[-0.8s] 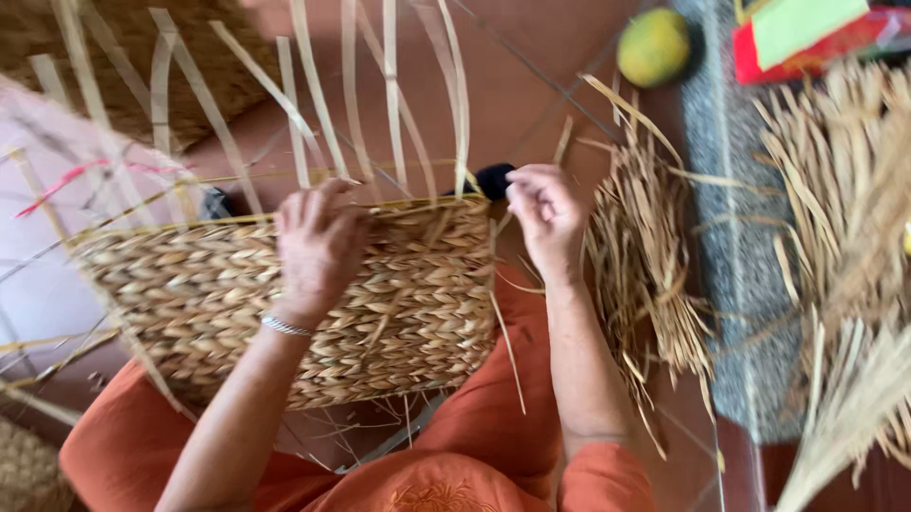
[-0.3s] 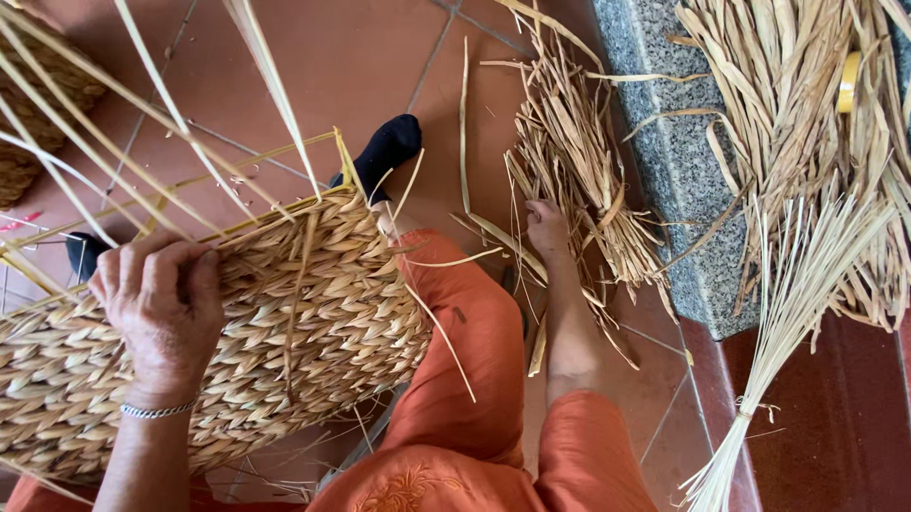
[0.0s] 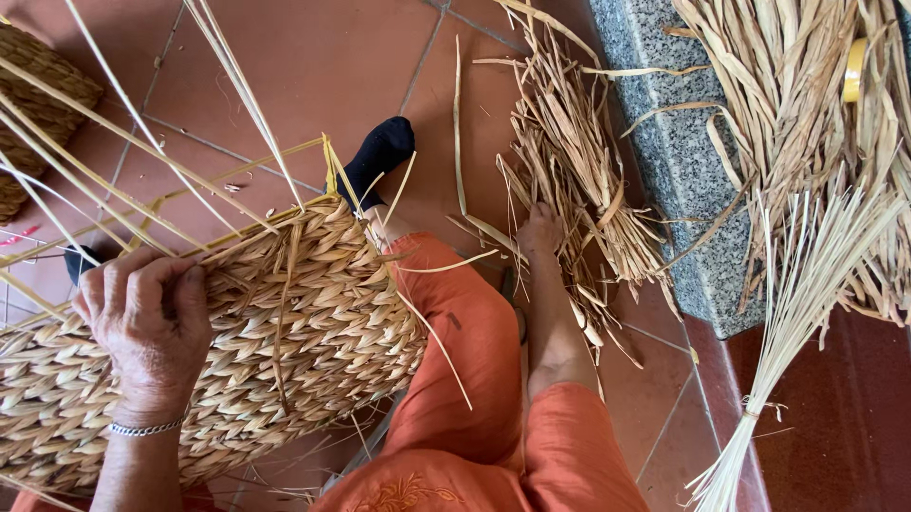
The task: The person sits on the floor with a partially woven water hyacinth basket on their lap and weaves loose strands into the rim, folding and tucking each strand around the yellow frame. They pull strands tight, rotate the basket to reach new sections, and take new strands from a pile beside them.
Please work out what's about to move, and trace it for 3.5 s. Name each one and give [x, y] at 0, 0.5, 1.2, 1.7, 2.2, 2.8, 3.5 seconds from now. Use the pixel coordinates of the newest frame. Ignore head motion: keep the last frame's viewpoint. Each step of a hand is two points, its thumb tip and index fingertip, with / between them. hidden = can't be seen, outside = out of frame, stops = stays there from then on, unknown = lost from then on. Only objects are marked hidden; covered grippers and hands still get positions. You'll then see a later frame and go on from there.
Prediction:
partially woven water hyacinth basket: [214, 356] [192, 358] [192, 358] [192, 358] [192, 358] [192, 358] [197, 341]
small bunch of dried hyacinth strands: hidden hidden [347, 293] [364, 270] [375, 242] [196, 345] [245, 208]
left hand: [192, 274]/[182, 280] [212, 278]/[187, 265] [323, 288]/[343, 275] [351, 284]/[357, 251] [339, 249]/[354, 231] outside [277, 200]/[267, 185]
right hand: [523, 209]/[529, 193] [528, 216]/[535, 200] [511, 195]/[515, 180] [525, 194]/[529, 184] [442, 269]/[437, 254] [358, 263]/[345, 258] [315, 186]/[309, 177]

